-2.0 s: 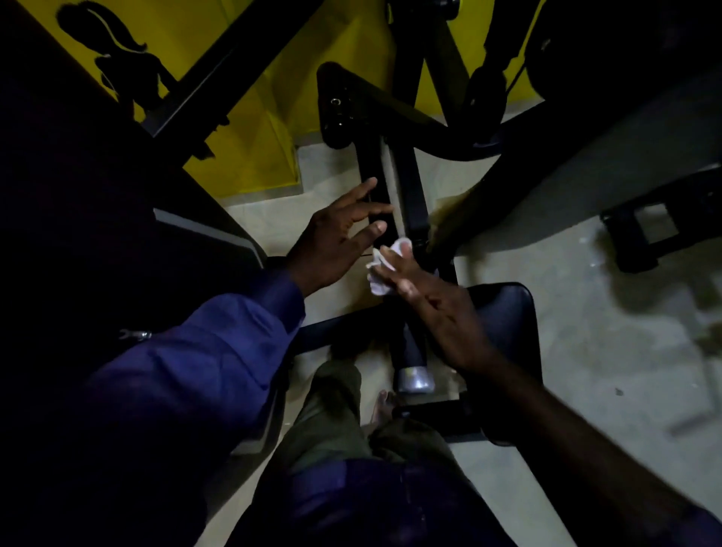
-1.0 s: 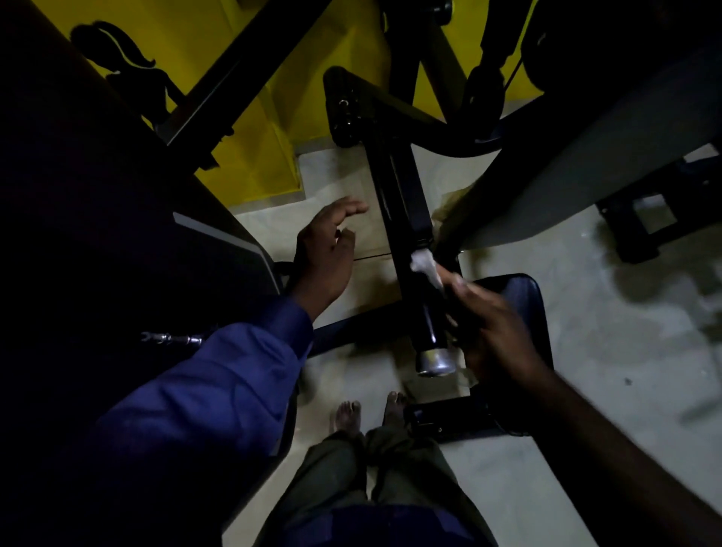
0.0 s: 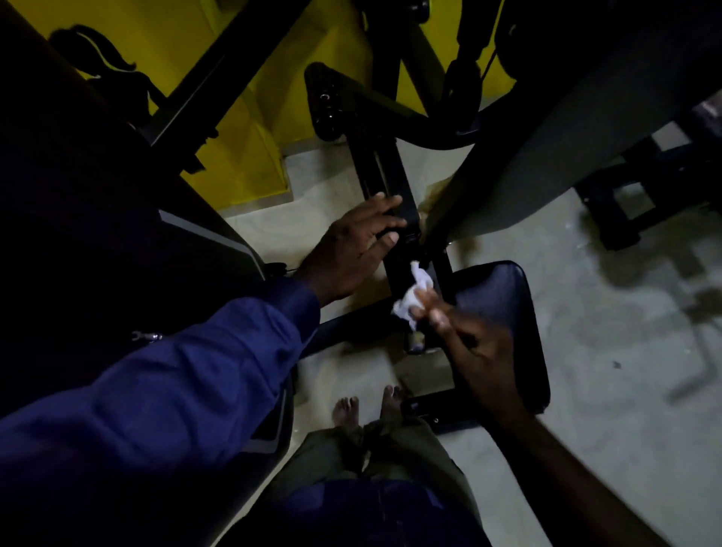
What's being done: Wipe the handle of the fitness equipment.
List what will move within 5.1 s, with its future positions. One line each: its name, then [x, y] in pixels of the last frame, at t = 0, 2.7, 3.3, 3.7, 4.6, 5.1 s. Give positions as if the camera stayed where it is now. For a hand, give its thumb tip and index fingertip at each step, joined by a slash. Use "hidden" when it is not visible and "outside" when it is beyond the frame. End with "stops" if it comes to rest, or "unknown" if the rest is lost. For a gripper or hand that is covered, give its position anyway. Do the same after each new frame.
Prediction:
white wipe: [413, 298] hidden hidden hidden hidden [412, 266]
left hand: [391, 237]/[402, 226] [406, 254]/[410, 242] [375, 228]/[375, 205] [329, 237]/[346, 241] [341, 202]/[349, 211] [333, 237]/[345, 254]

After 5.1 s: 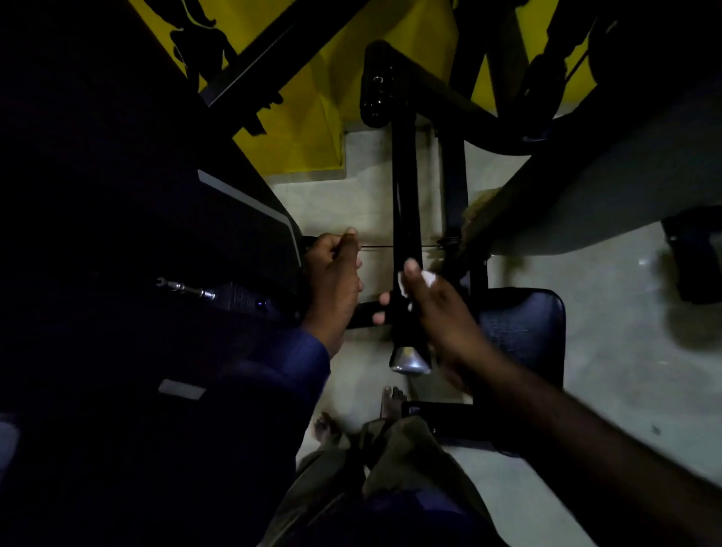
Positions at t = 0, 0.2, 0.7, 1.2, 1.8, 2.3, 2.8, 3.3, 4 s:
white wipe: [420, 281] [414, 224] [429, 350] outside outside outside outside outside outside
left hand: [348, 231]/[357, 251] [362, 239]/[371, 262] [370, 329]/[378, 336] outside/[559, 508] outside outside outside outside outside
right hand: [408, 261]/[389, 284] [427, 203]/[392, 230] [414, 343]/[403, 356] outside/[618, 545] outside outside outside outside outside

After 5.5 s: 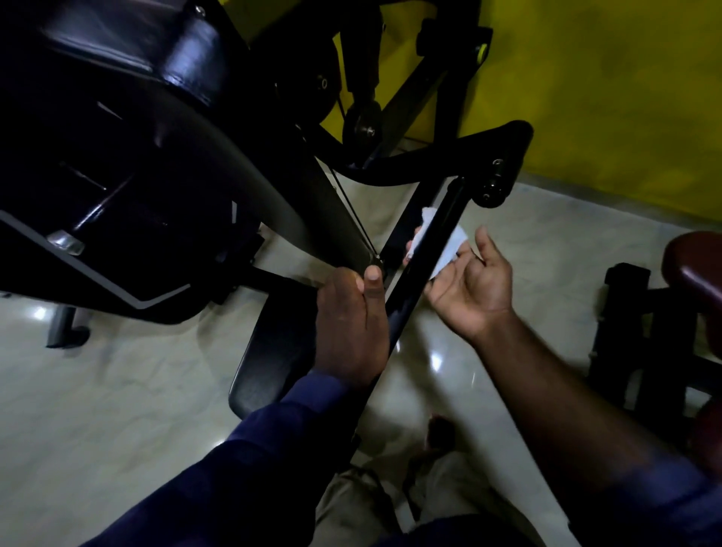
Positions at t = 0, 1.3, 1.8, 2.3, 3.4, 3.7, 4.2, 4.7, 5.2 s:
white wipe: [438, 240] [399, 279] [359, 340] [306, 428] [347, 428] [315, 401] [331, 423] [313, 426] [329, 405]
left hand: [368, 265]/[365, 291] [359, 270]/[345, 271] [240, 307]/[286, 315] [228, 367]/[283, 380] [300, 411]/[310, 411] [267, 394]/[275, 396] [249, 379]/[255, 382] [289, 369]/[294, 377] [289, 339]/[305, 361]
right hand: [464, 230]/[432, 225] [388, 337]/[373, 294] [345, 394]/[335, 355] [281, 520]/[301, 437] [357, 412]/[345, 397] [355, 392]/[305, 419] [358, 420]/[318, 415] [298, 428]/[293, 431] [371, 379]/[327, 374]

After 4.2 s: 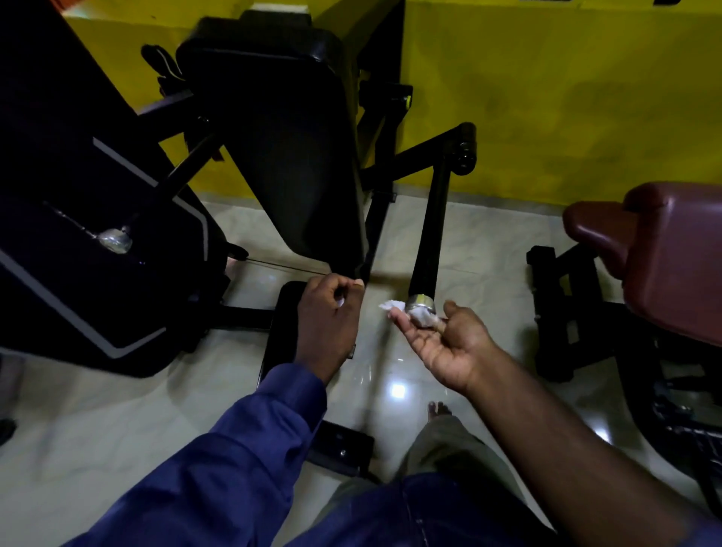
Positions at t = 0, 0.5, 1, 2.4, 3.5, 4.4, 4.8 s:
white wipe: [415, 314] [410, 308] [403, 313] [418, 273] [416, 249] [449, 154] [450, 153]
left hand: [356, 283]/[357, 289] [386, 268]/[386, 279] [375, 253]/[384, 275] [398, 263]/[421, 277] [408, 231]/[395, 262] [441, 213]/[427, 229] [436, 210]/[428, 231]
right hand: [436, 303]/[404, 311] [399, 313]/[396, 317] [426, 290]/[397, 289] [431, 275]/[420, 266] [460, 197]/[421, 231] [444, 186]/[427, 186] [426, 192]/[426, 203]

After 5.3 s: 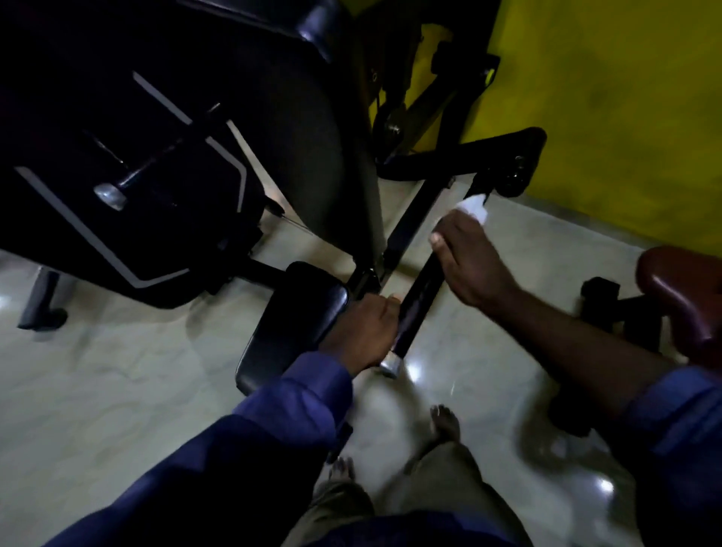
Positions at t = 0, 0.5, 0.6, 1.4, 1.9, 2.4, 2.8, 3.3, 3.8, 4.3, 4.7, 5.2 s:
white wipe: [470, 210] [400, 324] [370, 333] [391, 365] outside outside outside outside outside outside outside outside
left hand: [380, 289]/[386, 311] [355, 301]/[359, 329] [364, 301]/[374, 321] [401, 317]/[390, 333] outside outside outside outside outside outside outside outside
right hand: [438, 233]/[439, 245] [367, 352]/[364, 333] [384, 329]/[386, 311] [404, 364]/[402, 363] outside outside outside outside outside outside outside outside

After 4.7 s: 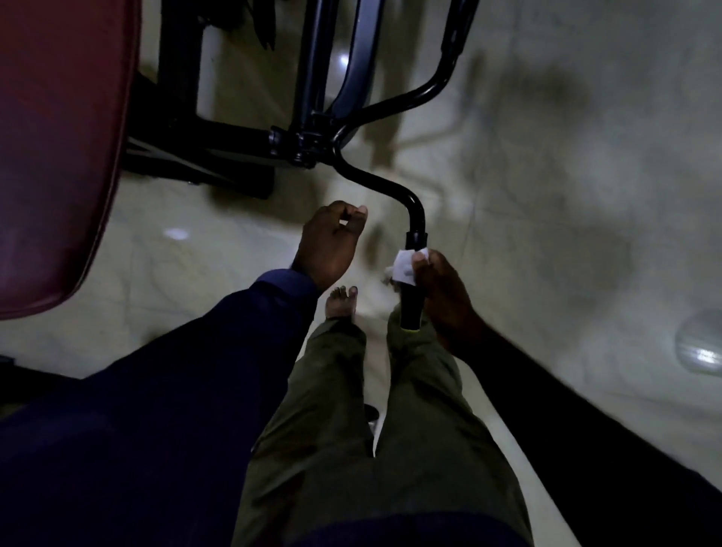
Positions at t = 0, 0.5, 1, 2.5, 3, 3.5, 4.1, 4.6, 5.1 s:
white wipe: [407, 266] [407, 295] [409, 237] [404, 309] [417, 308] [432, 316] [406, 300] [419, 216] [394, 94]
left hand: [361, 211]/[360, 223] [362, 225]/[364, 242] [370, 238]/[369, 254] [418, 244]/[404, 237] [427, 246]/[408, 240] [393, 229]/[374, 257] [366, 337]/[394, 330] [426, 270]/[406, 275] [388, 160]/[371, 191]
right hand: [406, 247]/[399, 275] [371, 283]/[385, 292] [393, 227]/[400, 243] [397, 284]/[398, 286] [412, 289]/[392, 291] [420, 309]/[411, 308] [406, 295]/[397, 286] [412, 220]/[400, 221] [401, 82]/[382, 71]

